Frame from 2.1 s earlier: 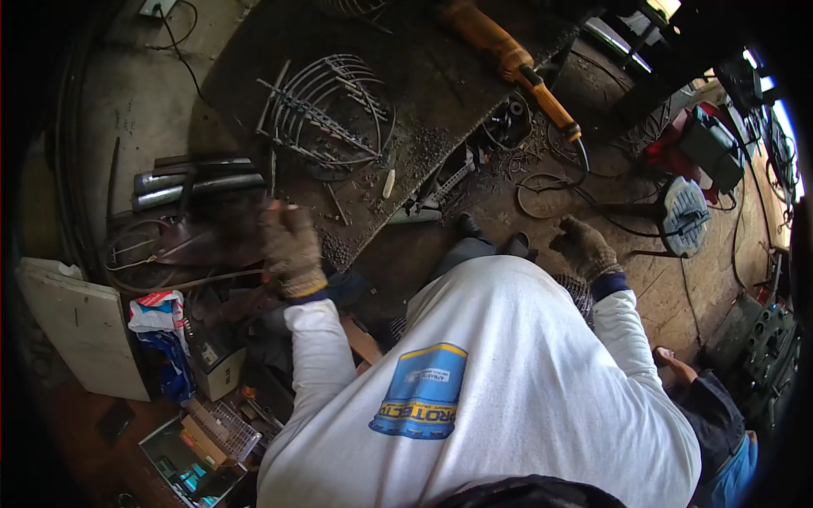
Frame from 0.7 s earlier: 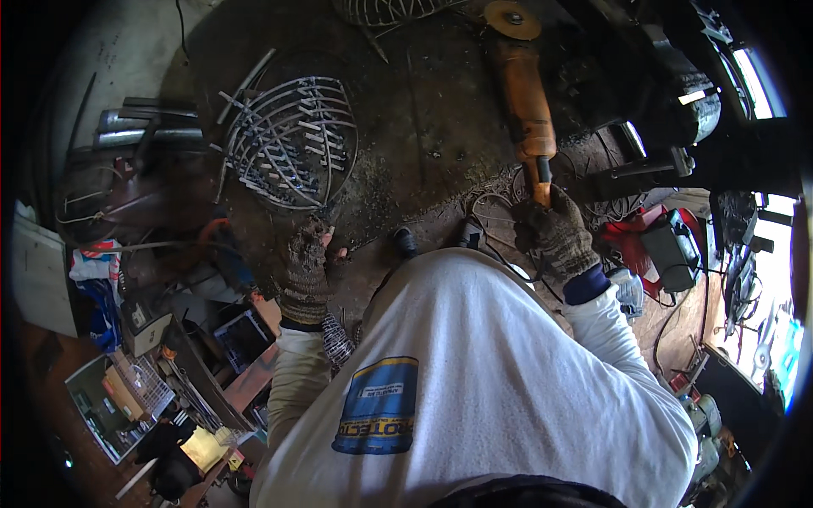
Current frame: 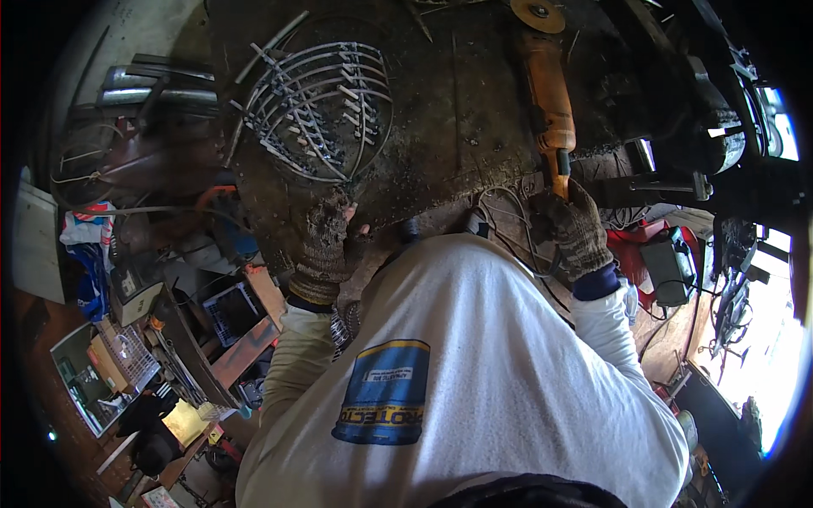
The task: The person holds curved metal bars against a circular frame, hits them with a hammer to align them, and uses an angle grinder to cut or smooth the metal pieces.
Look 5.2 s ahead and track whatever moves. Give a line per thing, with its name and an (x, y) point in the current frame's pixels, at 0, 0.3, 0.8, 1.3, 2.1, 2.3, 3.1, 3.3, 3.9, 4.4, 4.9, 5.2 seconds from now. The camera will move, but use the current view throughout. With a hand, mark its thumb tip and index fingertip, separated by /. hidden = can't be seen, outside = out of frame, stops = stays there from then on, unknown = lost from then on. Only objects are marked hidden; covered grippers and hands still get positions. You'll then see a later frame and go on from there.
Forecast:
left hand: (361, 226)/(356, 204) (364, 226)/(358, 203) (363, 220)/(359, 200) (366, 221)/(356, 201) (370, 226)/(360, 201) (367, 225)/(367, 212) (346, 218)/(345, 204) (345, 221)/(342, 206) (385, 187)/(374, 171) outside outside unknown
right hand: (540, 198)/(541, 194) (540, 191)/(540, 188) (587, 170)/(596, 145) (551, 175)/(555, 136) (547, 179)/(551, 141) (589, 159)/(603, 128) (569, 105)/(572, 87) (560, 106)/(565, 84) (564, 106)/(566, 89) (566, 105)/(574, 98) stops

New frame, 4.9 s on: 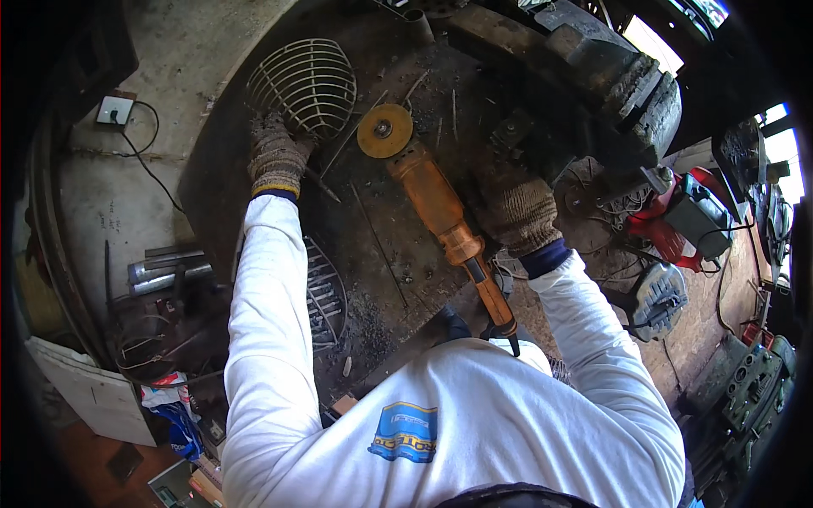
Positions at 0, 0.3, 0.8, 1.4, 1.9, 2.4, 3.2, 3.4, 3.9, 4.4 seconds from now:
domed wire face guard: (304, 88) hidden hidden hidden (307, 108) (276, 219) (264, 382) (263, 378) (257, 370) (259, 369)
right hand: (471, 189)/(481, 166) (469, 188)/(480, 165) (482, 191)/(486, 165) (482, 188)/(484, 162) (470, 186)/(479, 158) (476, 179)/(485, 154) (522, 124)/(526, 101) (513, 134)/(516, 111) (494, 179)/(492, 146) (482, 195)/(481, 159)

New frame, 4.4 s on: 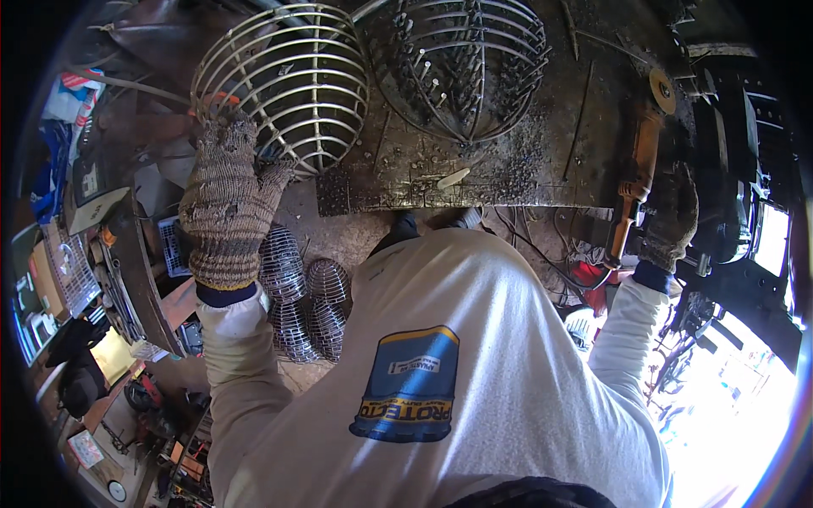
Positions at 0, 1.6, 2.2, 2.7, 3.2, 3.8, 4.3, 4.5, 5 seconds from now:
right hand: (670, 183)/(675, 167) (665, 193)/(674, 179) (664, 191)/(672, 173) (665, 192)/(672, 174) (666, 189)/(671, 173) (667, 189)/(673, 172) (666, 188)/(674, 172) (667, 190)/(672, 174) (563, 204)/(574, 174)

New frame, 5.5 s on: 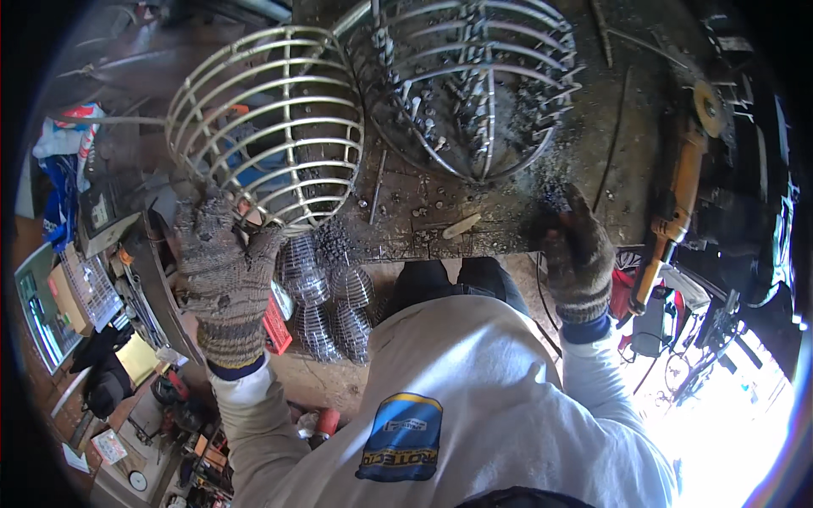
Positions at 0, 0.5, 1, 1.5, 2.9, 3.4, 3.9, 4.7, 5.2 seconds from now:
domed wire face guard: (267, 127) hidden outside outside hidden outside stops
right hand: (557, 230)/(570, 193) (574, 280)/(601, 234) (633, 358)/(654, 334) (552, 366)/(562, 361) (562, 361)/(553, 358) (559, 352)/(554, 353) (585, 349)/(575, 346) stops

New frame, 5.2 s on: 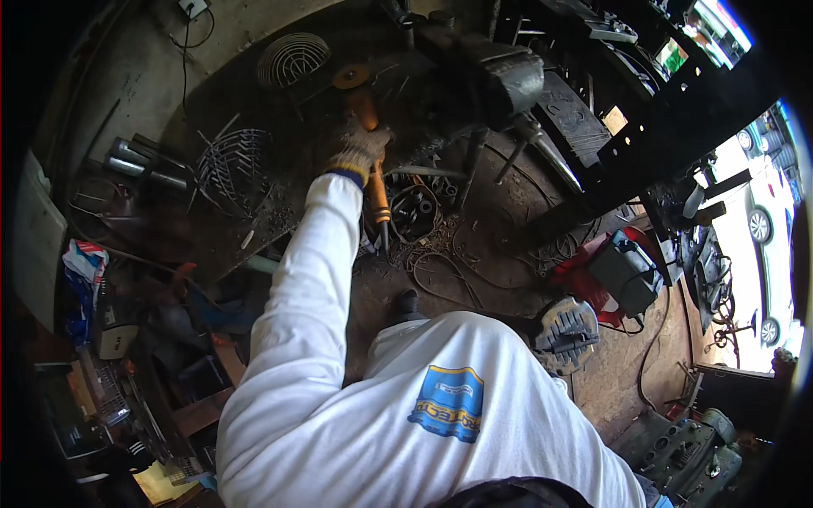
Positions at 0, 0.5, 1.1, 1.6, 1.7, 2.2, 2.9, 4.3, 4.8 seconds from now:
orange angle grinder: (367, 131) (354, 139) (344, 139) stops
left hand: (389, 132)/(359, 118) (389, 113)/(363, 103) (378, 113)/(352, 106) (357, 133)/(332, 126) (344, 137)/(322, 130) (335, 168)/(323, 157) (343, 177)/(334, 165) (311, 166)/(302, 158) (298, 196)/(284, 192)
right hand: (533, 343)/(531, 347) (521, 348)/(518, 351) (522, 346)/(519, 350) (522, 343)/(519, 347) (522, 344)/(519, 348) (518, 339)/(514, 343) (495, 321)/(494, 327) (555, 301)/(561, 302) (647, 279)/(654, 274)

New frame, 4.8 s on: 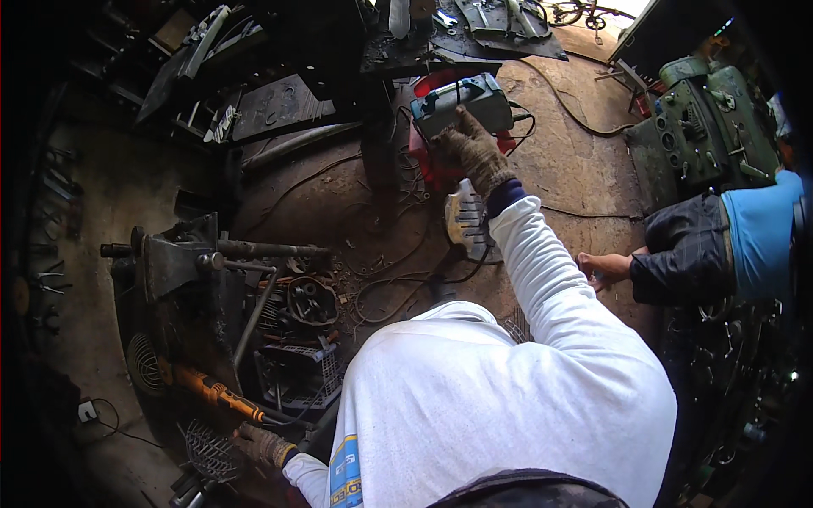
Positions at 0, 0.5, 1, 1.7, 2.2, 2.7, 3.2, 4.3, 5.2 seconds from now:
thin curved metal bar: hidden hidden hidden hidden (179, 428) (179, 428) (178, 430) (198, 463) (215, 459)
left hand: (239, 427)/(236, 430) (332, 427)/(333, 428) (366, 409)/(361, 410) (362, 418)/(357, 421) (268, 473)/(260, 474) (267, 470)/(258, 470) (275, 467)/(263, 466) (231, 489)/(224, 485) (249, 478)/(241, 477)
right hand: (445, 131)/(450, 111) (425, 131)/(417, 120) (463, 236)/(466, 239) (456, 220)/(454, 222) (220, 366)/(211, 348) (180, 396)/(176, 386) (178, 398)/(174, 392) (194, 441)/(183, 436) (217, 424)/(207, 414)

